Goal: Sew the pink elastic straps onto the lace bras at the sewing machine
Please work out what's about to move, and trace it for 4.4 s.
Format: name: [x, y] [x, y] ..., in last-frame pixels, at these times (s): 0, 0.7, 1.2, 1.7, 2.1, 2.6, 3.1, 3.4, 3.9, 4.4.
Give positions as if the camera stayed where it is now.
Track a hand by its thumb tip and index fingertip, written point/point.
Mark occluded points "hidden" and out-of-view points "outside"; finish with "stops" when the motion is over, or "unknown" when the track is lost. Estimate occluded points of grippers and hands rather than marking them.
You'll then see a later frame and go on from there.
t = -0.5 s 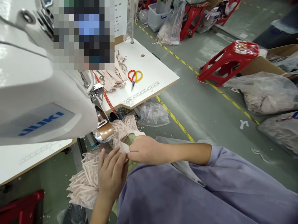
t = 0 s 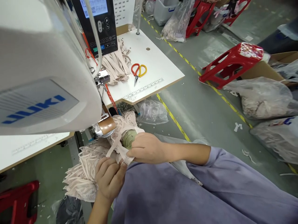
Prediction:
pale pink lace bra: [122, 134] [123, 133] [123, 135] [127, 121] [115, 130] [109, 138] [123, 120] stops
pale pink lace bra: [88, 171] [88, 171] [88, 171] [88, 171] [88, 171] outside hidden hidden hidden hidden
pink elastic strap: hidden hidden hidden hidden hidden hidden hidden hidden [118, 61] [113, 112]
right hand: [131, 151]/[132, 155] [128, 155]/[129, 157] [130, 155]/[131, 159] [150, 103]/[152, 102] [122, 139]/[118, 128] [116, 146]/[112, 130] [120, 208]/[118, 197] [143, 138]/[145, 131] [114, 63]/[118, 65] [111, 114]/[113, 116]

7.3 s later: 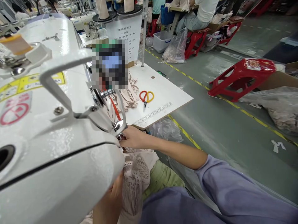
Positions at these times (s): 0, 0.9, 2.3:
pale pink lace bra: [135, 175] [150, 202] [146, 204]
pink elastic strap: [124, 148] [137, 180] [136, 180]
left hand: [122, 166]/[123, 160] [140, 190]/[136, 181] [136, 185]/[136, 187]
right hand: [117, 142]/[120, 141] [142, 181]/[138, 180] [139, 184]/[134, 178]

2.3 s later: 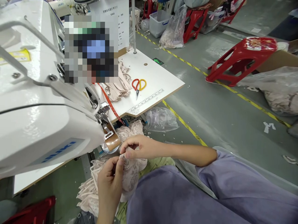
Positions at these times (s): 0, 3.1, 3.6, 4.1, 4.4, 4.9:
pale pink lace bra: [131, 172] [125, 160] [125, 158] stops
pink elastic strap: [123, 156] hidden [116, 138] [115, 137] [114, 136] [111, 140]
left hand: [122, 159]/[125, 162] [112, 148]/[114, 143] [113, 147]/[115, 143] [113, 146]/[116, 143] [113, 146]/[116, 143] [112, 150]/[114, 145]

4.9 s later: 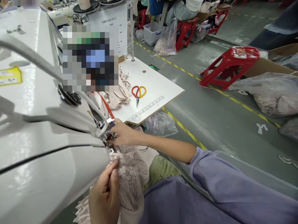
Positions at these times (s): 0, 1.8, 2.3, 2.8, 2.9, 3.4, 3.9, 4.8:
pale pink lace bra: [132, 177] [134, 165] [141, 167] [141, 169] [139, 169] [135, 167] [134, 165] [137, 164]
pink elastic strap: [115, 156] hidden [112, 152] [110, 151] [111, 149] [118, 152] [117, 150] [117, 149]
left hand: [117, 169]/[118, 162] [127, 169]/[117, 156] [124, 163]/[117, 155] [123, 164]/[116, 154] [124, 167]/[117, 155] [126, 171]/[119, 156] [127, 168]/[118, 154] [128, 168]/[119, 154]

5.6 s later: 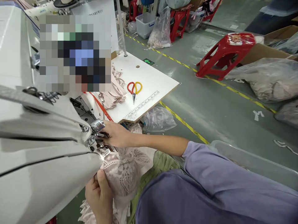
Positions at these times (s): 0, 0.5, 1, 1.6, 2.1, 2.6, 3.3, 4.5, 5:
pale pink lace bra: [125, 172] [122, 176] [144, 191] [135, 163] [130, 174] [132, 186] [129, 200] [127, 198] [131, 191]
pink elastic strap: [108, 153] [109, 150] [112, 144] [155, 126] [129, 161] [127, 179] [123, 192] [119, 189] [121, 175]
left hand: [100, 170]/[101, 171] [101, 171]/[104, 183] [127, 173]/[134, 170] [110, 180]/[108, 181] [115, 175]/[116, 170] [125, 185]/[128, 184] [120, 198]/[124, 197] [114, 187]/[119, 183] [119, 193]/[121, 188]
right hand: [100, 140]/[99, 138] [104, 139]/[101, 139] [110, 147]/[115, 144] [165, 101]/[169, 104] [133, 163]/[134, 159] [128, 183]/[126, 180] [132, 205]/[130, 203] [122, 192]/[120, 193] [123, 177]/[122, 179]

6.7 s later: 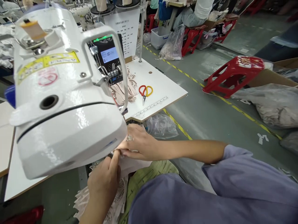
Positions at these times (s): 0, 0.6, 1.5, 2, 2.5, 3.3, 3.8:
pale pink lace bra: [131, 163] [130, 160] [137, 152] [137, 152] [138, 151] [145, 181] [110, 207]
pink elastic strap: [126, 142] [125, 138] [126, 132] [125, 132] [126, 133] [130, 156] [96, 178]
left hand: [113, 161]/[116, 150] [113, 161]/[118, 150] [127, 157]/[122, 149] [128, 157]/[123, 149] [117, 159]/[118, 148] [123, 170]/[129, 169] [94, 192]/[98, 186]
right hand: [123, 149]/[119, 147] [127, 155]/[126, 140] [125, 138]/[121, 141] [126, 137]/[117, 139] [125, 138]/[114, 136] [136, 177]/[137, 178] [95, 176]/[94, 177]

